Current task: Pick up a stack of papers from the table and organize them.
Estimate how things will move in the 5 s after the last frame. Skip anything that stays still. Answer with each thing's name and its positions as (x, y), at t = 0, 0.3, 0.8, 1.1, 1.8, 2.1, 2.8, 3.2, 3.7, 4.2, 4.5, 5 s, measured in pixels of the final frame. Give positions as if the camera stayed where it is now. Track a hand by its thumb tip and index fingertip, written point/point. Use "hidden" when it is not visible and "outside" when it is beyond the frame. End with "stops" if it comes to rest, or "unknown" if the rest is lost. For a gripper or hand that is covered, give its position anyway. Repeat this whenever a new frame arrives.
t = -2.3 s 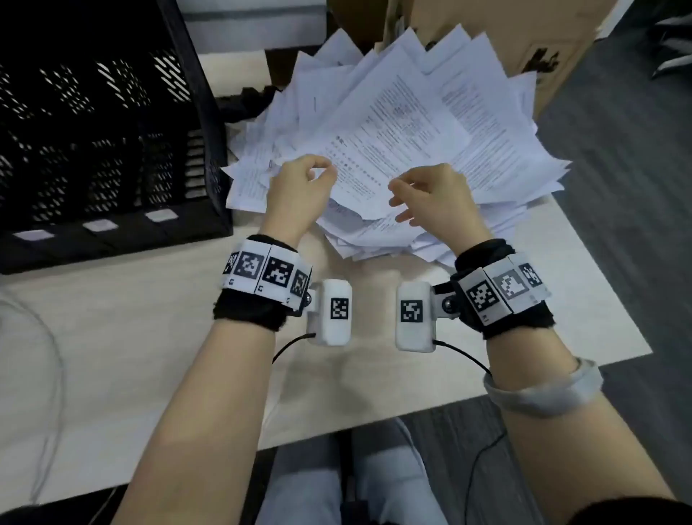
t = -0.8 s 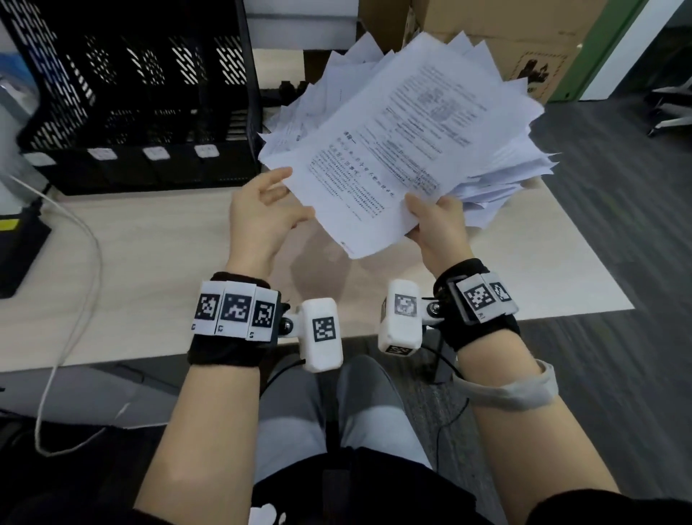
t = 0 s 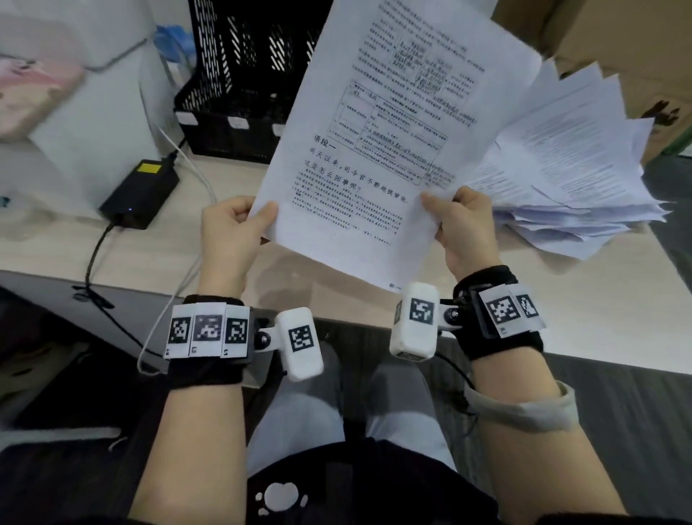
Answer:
printed sheet with table and heading: (391, 130) (293, 175) (232, 217) (230, 218) (215, 223) stops
printed sheet with dense text: (500, 173) (500, 173) (500, 173) (500, 173) (500, 173) (500, 173) (488, 175) (503, 180) (501, 181) (496, 122) (481, 135) (423, 176)
left hand: (274, 202)/(274, 198) (195, 234)/(194, 241) (118, 255)/(113, 252) (108, 243)/(100, 236) (326, 171)/(331, 168) (413, 180)/(412, 171) (456, 199)/(449, 190) (464, 194)/(463, 185) (464, 191)/(459, 184) (438, 157)/(449, 137) (409, 162)/(427, 133) (345, 193)/(358, 165)
right hand: (423, 197)/(423, 194) (349, 217)/(341, 210) (279, 230)/(281, 227) (278, 230)/(281, 229) (411, 179)/(403, 180) (494, 185)/(492, 170) (502, 232)/(496, 238) (496, 233)/(489, 233) (497, 235)/(493, 236) (524, 209)/(520, 204) (540, 195)/(559, 187) (485, 225)/(483, 229)

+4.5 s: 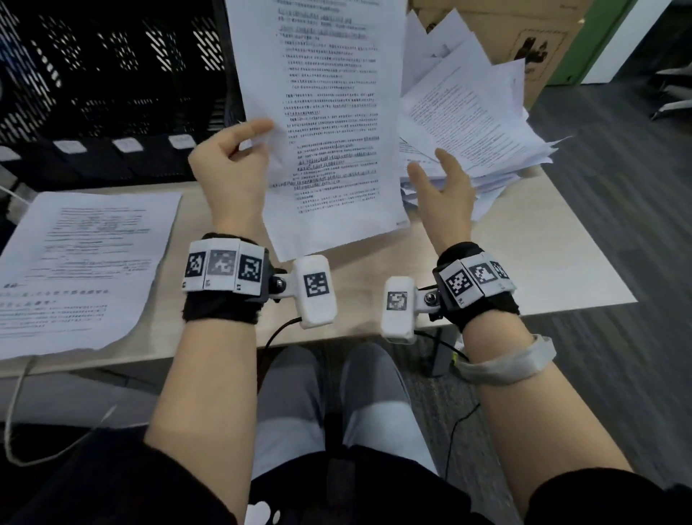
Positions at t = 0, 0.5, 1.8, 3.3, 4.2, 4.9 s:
printed sheet with dense text: (324, 114) (286, 162) (267, 231) (199, 266) stops
printed sheet with dense text: (467, 114) (467, 114) (467, 114) (466, 126) (482, 94) (366, 74)
printed sheet with table and heading: hidden hidden (378, 132) (378, 132) (378, 132) (449, 155)
left hand: (261, 158)/(267, 122) (191, 211)/(190, 176) (249, 275)/(232, 253) (433, 198)/(433, 186) (457, 106)/(459, 132) (332, 122)/(345, 108)
right hand: (412, 164)/(434, 151) (364, 209)/(359, 215) (331, 257)/(330, 256) (523, 163)/(559, 157) (521, 132)/(512, 138) (453, 163)/(465, 172)

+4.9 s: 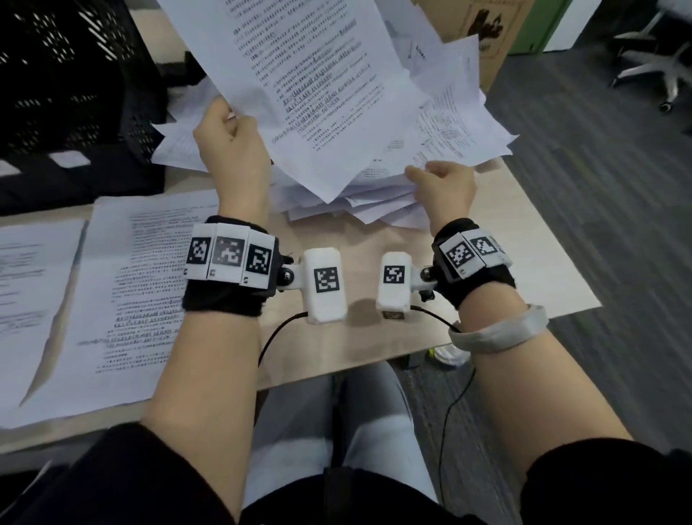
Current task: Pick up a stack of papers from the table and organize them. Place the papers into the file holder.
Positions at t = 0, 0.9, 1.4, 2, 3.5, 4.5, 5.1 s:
printed sheet with dense text: (297, 60) (207, 59) (112, 121) (156, 242) (160, 286) (168, 271) (168, 271)
printed sheet with table and heading: (400, 152) (392, 120) (373, 101) (327, 120) (383, 131) outside outside
left hand: (246, 129)/(259, 113) (144, 154)/(147, 139) outside (3, 308)/(13, 275) (215, 395)/(222, 331) outside outside
right hand: (402, 165)/(417, 172) (432, 202)/(431, 188) (422, 236)/(429, 221) (358, 257)/(365, 241) (395, 287)/(405, 277) (6, 363)/outside outside

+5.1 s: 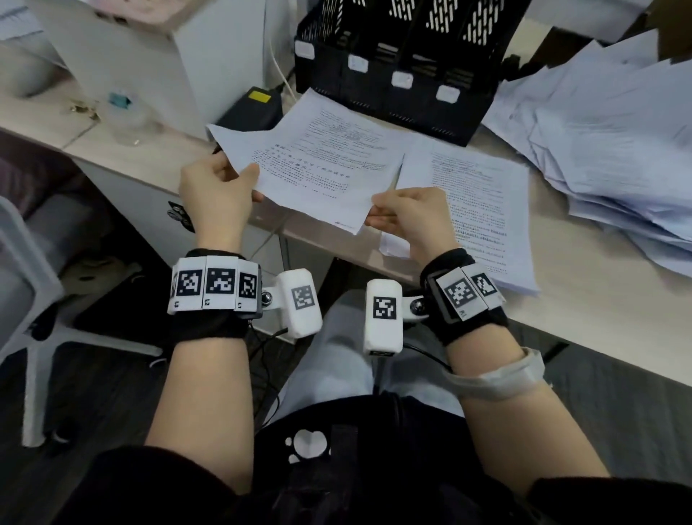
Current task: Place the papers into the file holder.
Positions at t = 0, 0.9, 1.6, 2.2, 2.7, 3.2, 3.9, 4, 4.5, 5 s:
printed sheet with dense text: hidden hidden hidden (658, 149) (658, 149) (641, 140) (643, 135) (645, 128) (659, 92) (658, 101)
left hand: (253, 166)/(255, 162) (245, 214)/(254, 207) (295, 166)/(248, 137) (558, 175)/(569, 169) (633, 177)/(656, 172) (598, 197)/(578, 182) (608, 159)/(602, 133) (613, 149)/(609, 122) (604, 134)/(603, 99) (563, 170)/(585, 122)
right hand: (375, 201)/(374, 205) (392, 226)/(415, 206) (454, 200)/(451, 190) (640, 209)/(641, 191) outside (665, 217)/(652, 236) (667, 197)/(651, 214) (689, 181)/(654, 202) (661, 221)/(674, 204) outside

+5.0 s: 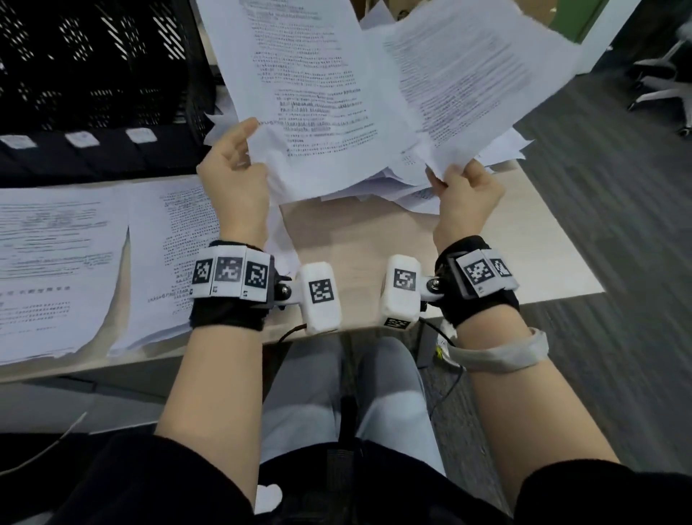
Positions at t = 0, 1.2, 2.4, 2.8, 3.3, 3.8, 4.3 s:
printed sheet with dense text: (303, 81) (292, 197) (215, 195) (202, 233) (199, 249) (209, 247) (226, 240)
printed sheet with dense text: (470, 76) (367, 214) hidden hidden hidden hidden hidden
left hand: (260, 177)/(252, 125) (271, 244)/(270, 226) (148, 253)/(160, 233) (143, 310)/(138, 277) (144, 302)/(133, 283) (109, 288)/(113, 261) (190, 201)/(198, 186)
right hand: (445, 175)/(438, 177) (317, 259)/(324, 264) (320, 240)/(314, 236) (296, 273)/(302, 251) (284, 290)/(291, 268) (283, 296)/(288, 294) (321, 222)/(317, 218)

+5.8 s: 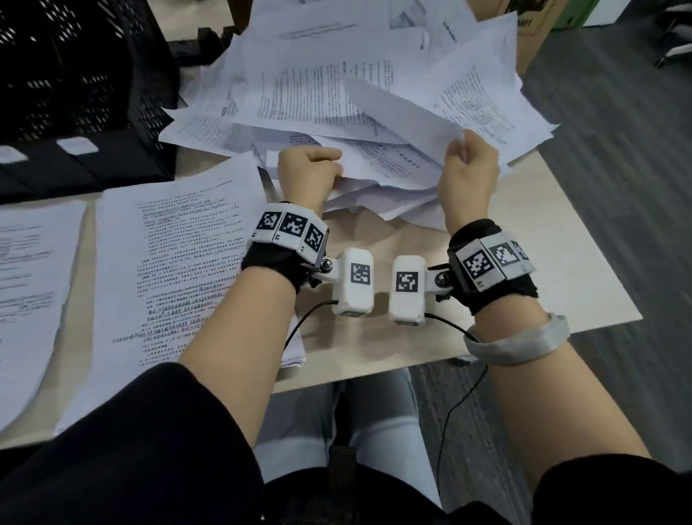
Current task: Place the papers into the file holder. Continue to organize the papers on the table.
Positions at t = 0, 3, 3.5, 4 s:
printed sheet with table and heading: (454, 103) (558, 257) (553, 311) (553, 311)
bunch of printed sheets: (324, 92) hidden (422, 85) (423, 99)
right hand: (456, 150)/(448, 154) (603, 280)/(660, 283) (622, 284)/(669, 288) (557, 213)/(542, 209)

